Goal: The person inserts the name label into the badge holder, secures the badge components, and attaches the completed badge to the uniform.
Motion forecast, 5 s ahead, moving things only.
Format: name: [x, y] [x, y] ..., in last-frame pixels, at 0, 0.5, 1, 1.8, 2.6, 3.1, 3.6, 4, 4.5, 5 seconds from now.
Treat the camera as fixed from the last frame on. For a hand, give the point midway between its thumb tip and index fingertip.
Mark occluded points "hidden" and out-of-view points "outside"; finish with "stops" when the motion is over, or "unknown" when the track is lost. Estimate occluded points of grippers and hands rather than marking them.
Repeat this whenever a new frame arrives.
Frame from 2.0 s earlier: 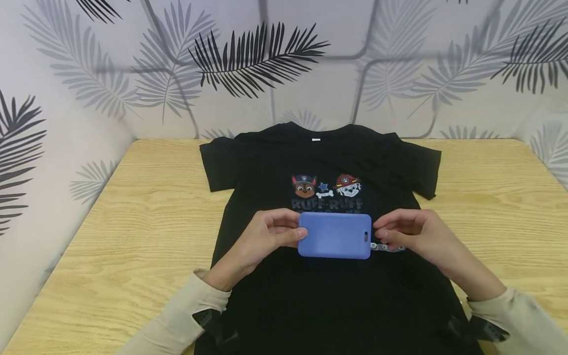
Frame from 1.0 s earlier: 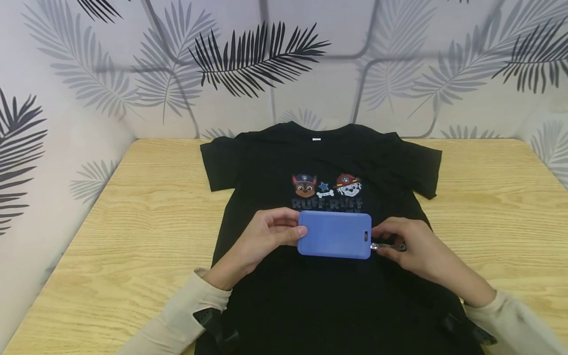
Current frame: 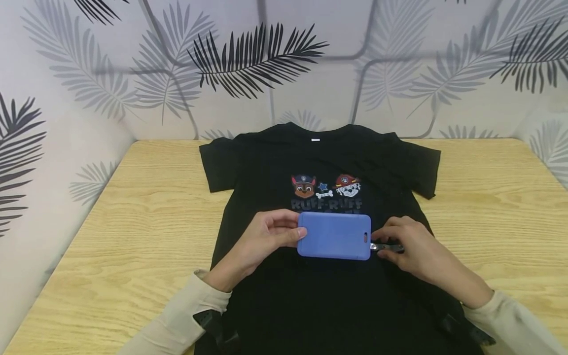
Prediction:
blue plastic badge holder: [334, 236] [334, 236] [334, 235] [330, 229] [330, 227] [330, 226] [331, 227] [333, 229] [337, 233] [369, 251]
metal badge pin clip with clear strap: [383, 248] [383, 249] [383, 250] [390, 224] [386, 216] [388, 213] [382, 218] [378, 223] [378, 225] [374, 227]
left hand: [306, 223] [306, 224] [305, 222] [302, 219] [301, 218] [301, 217] [301, 217] [302, 219] [305, 225] [318, 237]
right hand: [367, 241] [366, 246] [367, 246] [376, 216] [382, 207] [385, 208] [379, 211] [377, 215] [378, 216] [373, 214]

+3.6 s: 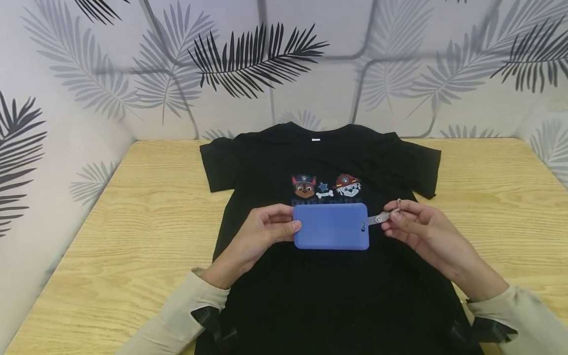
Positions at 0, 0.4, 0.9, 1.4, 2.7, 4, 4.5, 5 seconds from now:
blue plastic badge holder: [331, 227] [333, 228] [338, 233] [370, 251] [348, 247] [344, 261] [332, 258] [335, 263]
metal badge pin clip with clear strap: [382, 218] [378, 222] [379, 225] [375, 227] [351, 208] [343, 214] [341, 206] [342, 212]
left hand: [301, 217] [302, 219] [306, 225] [318, 236] [351, 226] [345, 234] [341, 222] [340, 227]
right hand: [380, 211] [378, 215] [379, 215] [373, 214] [344, 197] [337, 211] [343, 198] [343, 198]

